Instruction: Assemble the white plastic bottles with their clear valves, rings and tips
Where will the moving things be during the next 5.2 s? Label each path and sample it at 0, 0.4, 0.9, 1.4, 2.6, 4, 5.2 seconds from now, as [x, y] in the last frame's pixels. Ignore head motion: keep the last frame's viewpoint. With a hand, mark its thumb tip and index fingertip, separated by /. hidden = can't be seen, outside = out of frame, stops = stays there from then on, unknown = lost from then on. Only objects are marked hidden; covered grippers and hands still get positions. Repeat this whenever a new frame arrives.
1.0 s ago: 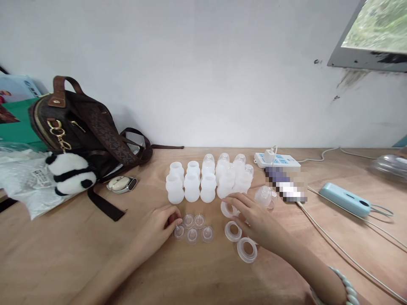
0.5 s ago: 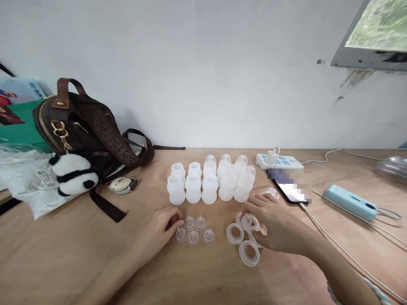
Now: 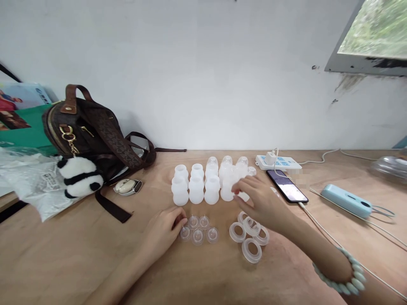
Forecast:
white plastic bottle: [212, 171] [212, 169] [206, 191] [206, 253] [200, 247] [200, 245] [237, 201]
clear screw ring: [212, 166] [218, 169] [232, 177] [230, 240] [221, 236] [233, 227] [257, 204]
clear nipple tip: hidden hidden hidden [240, 236] [232, 233] [243, 225] [268, 202]
clear dome cap: [212, 162] [214, 157] [244, 173] [239, 237] [269, 198] stops
left hand: [184, 218]/[184, 225] [181, 208]/[182, 217] [194, 233]/[175, 196] [214, 270]/[215, 231] [205, 251]/[210, 226] [206, 260]/[202, 227] [177, 239]/[188, 222]
right hand: [237, 191]/[235, 195] [210, 167]/[209, 161] [234, 179]/[236, 168] [222, 239]/[232, 239] [216, 246]/[218, 236] [230, 245]/[221, 222] [248, 206]/[254, 211]

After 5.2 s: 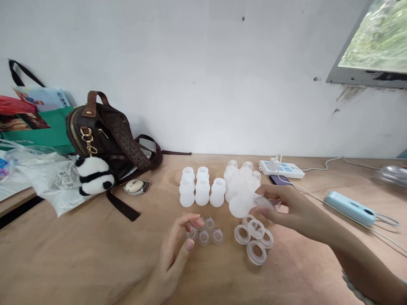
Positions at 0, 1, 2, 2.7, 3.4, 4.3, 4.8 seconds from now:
white plastic bottle: [243, 203] [218, 176] stops
clear screw ring: [263, 206] [227, 195] [235, 231] [236, 236] [268, 203] [259, 198] [247, 224]
clear nipple tip: [273, 203] hidden [245, 230] [246, 236] [234, 219] [192, 223] [191, 227]
left hand: [189, 235]/[198, 220] [199, 258]/[210, 245] [237, 225]/[233, 225] [241, 235]/[221, 230] [231, 216]/[216, 214] [191, 218]/[194, 221] [187, 218]/[191, 221]
right hand: [255, 207]/[260, 213] [216, 201]/[217, 189] [243, 238]/[237, 233] [240, 246]/[232, 229] [263, 214]/[268, 195] [255, 203]/[259, 188] [253, 231]/[243, 222]

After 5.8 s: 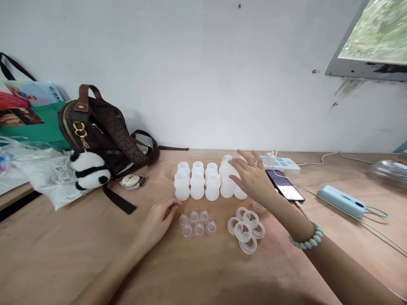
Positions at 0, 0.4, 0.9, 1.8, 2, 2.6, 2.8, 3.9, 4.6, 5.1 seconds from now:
white plastic bottle: [228, 185] [233, 199] [229, 270] [214, 211] [216, 217] [209, 220] [213, 222] [214, 215] [226, 188] [228, 184]
clear screw ring: [241, 179] [258, 187] [254, 253] [231, 200] [231, 210] [228, 212] [230, 215] [240, 224] [230, 185] [226, 213]
clear nipple tip: hidden hidden [268, 247] [239, 193] [241, 206] [237, 207] [238, 211] [248, 224] [241, 219] [235, 215]
clear dome cap: [245, 176] [269, 186] [266, 247] [271, 192] stops
left hand: [177, 205]/[182, 209] [208, 225]/[199, 192] outside/[246, 275] [221, 220]/[217, 199] [213, 219]/[215, 202] [217, 230]/[215, 211] [214, 230]/[215, 208] [223, 233]/[211, 197] [208, 221]/[209, 202] [214, 218]/[215, 211]
right hand: [233, 173]/[227, 165] [263, 189]/[264, 178] [257, 245]/[259, 253] [277, 175]/[275, 174] [236, 206]/[229, 200] [235, 230]/[231, 186] [236, 208]/[226, 199] [237, 229]/[231, 217] [226, 188]/[228, 182] [228, 222]/[230, 213]

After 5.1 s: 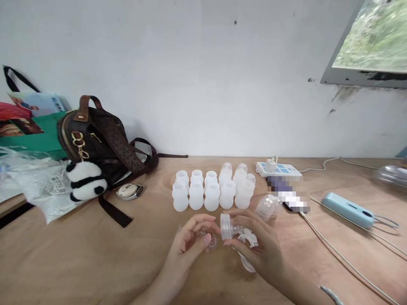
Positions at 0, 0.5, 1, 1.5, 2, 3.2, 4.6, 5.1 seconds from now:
white plastic bottle: [225, 175] [225, 175] [225, 175] [225, 175] [225, 175] [225, 175] [225, 175] [242, 152]
clear screw ring: [226, 227] [212, 246] [215, 244] [211, 252] [215, 258] [235, 209] [229, 224] [229, 224]
clear screw ring: [226, 172] [226, 172] [226, 172] [226, 172] [226, 172] [226, 172] hidden [264, 145]
clear nipple tip: [236, 230] [221, 244] [224, 242] [220, 251] [226, 256] [167, 236] stops
clear dome cap: [227, 167] [227, 167] [227, 167] [227, 167] [227, 167] [227, 167] [228, 165] [275, 141]
left hand: [213, 233]/[215, 224] [220, 239]/[210, 233] [213, 233]/[211, 228] [221, 250]/[213, 234] [224, 250]/[209, 238] [170, 228]/[172, 228] [171, 208]/[177, 210] [211, 240]/[223, 228]
right hand: [228, 238]/[230, 227] [226, 252]/[219, 249] [228, 246]/[218, 247] [220, 258]/[213, 248] [223, 262]/[213, 245] [239, 216]/[231, 203] [229, 169]/[227, 167] [263, 146]/[267, 136]

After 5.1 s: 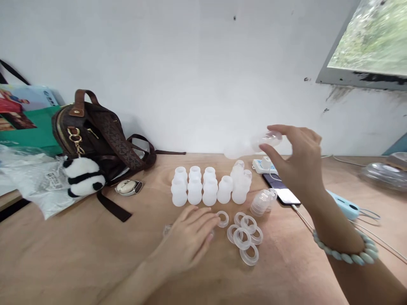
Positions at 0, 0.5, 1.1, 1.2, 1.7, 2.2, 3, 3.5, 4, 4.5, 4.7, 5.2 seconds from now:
white plastic bottle: [240, 148] [235, 192] [224, 216] [226, 216] [207, 198] [204, 196] [203, 198] [220, 212] [216, 212] [224, 211] [222, 215] [206, 195]
clear screw ring: [261, 142] [265, 187] [250, 210] [253, 211] [228, 185] [222, 184] [221, 185] [241, 201] [239, 207] [241, 203] [240, 205] [247, 204]
clear nipple tip: hidden [273, 187] [257, 208] [260, 209] [233, 181] [227, 177] [227, 181] [237, 192] [248, 205] [251, 205] [252, 205] [255, 204]
clear dome cap: [272, 138] [277, 187] [262, 207] [266, 208] [288, 180] [280, 183] [273, 213] [277, 211] stops
left hand: [209, 232]/[221, 221] [228, 225]/[238, 217] [230, 229]/[217, 214] [229, 225]/[219, 219] [208, 198]/[206, 204] [208, 196]/[204, 199] [207, 198]/[204, 199] [223, 220]/[215, 204] [219, 210]/[214, 215] [211, 215]/[220, 213] [222, 222]/[219, 209] [201, 188]/[201, 197]
right hand: [260, 143]/[264, 133] [268, 190]/[268, 178] [250, 201]/[252, 210] [253, 204]/[256, 211] [292, 171]/[294, 181] [273, 181]/[273, 182] [273, 214]/[277, 207] [237, 189]/[234, 201] [235, 209]/[234, 201] [239, 190]/[236, 208] [234, 196]/[238, 206] [241, 212]/[245, 183]

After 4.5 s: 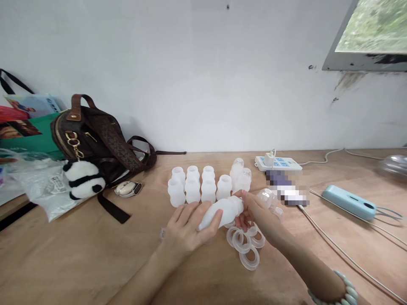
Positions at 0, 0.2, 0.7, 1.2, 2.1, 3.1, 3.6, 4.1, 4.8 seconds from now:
white plastic bottle: [219, 213] [216, 218] [198, 197] [209, 201] [221, 175] stops
clear screw ring: [238, 204] [236, 207] [240, 207] [233, 214] [241, 203] [219, 214] [214, 219] [213, 225] [215, 226]
clear nipple tip: [247, 206] [248, 206] [252, 206] [243, 215] [247, 203] [228, 214] [222, 220] [223, 226] [225, 227]
left hand: [207, 217]/[217, 215] [217, 224]/[215, 211] [193, 189]/[196, 198] [209, 205]/[203, 200] [199, 207]/[201, 194] [215, 211]/[219, 215] [218, 216]/[219, 219] [221, 225]/[207, 221] [220, 224]/[196, 219]
right hand: [236, 190]/[234, 209] [230, 197]/[235, 207] [237, 214]/[241, 183] [232, 221]/[229, 199] [236, 207]/[238, 198] [220, 223]/[223, 213] [222, 226]/[216, 224] [219, 231]/[214, 217] [224, 232]/[217, 216]

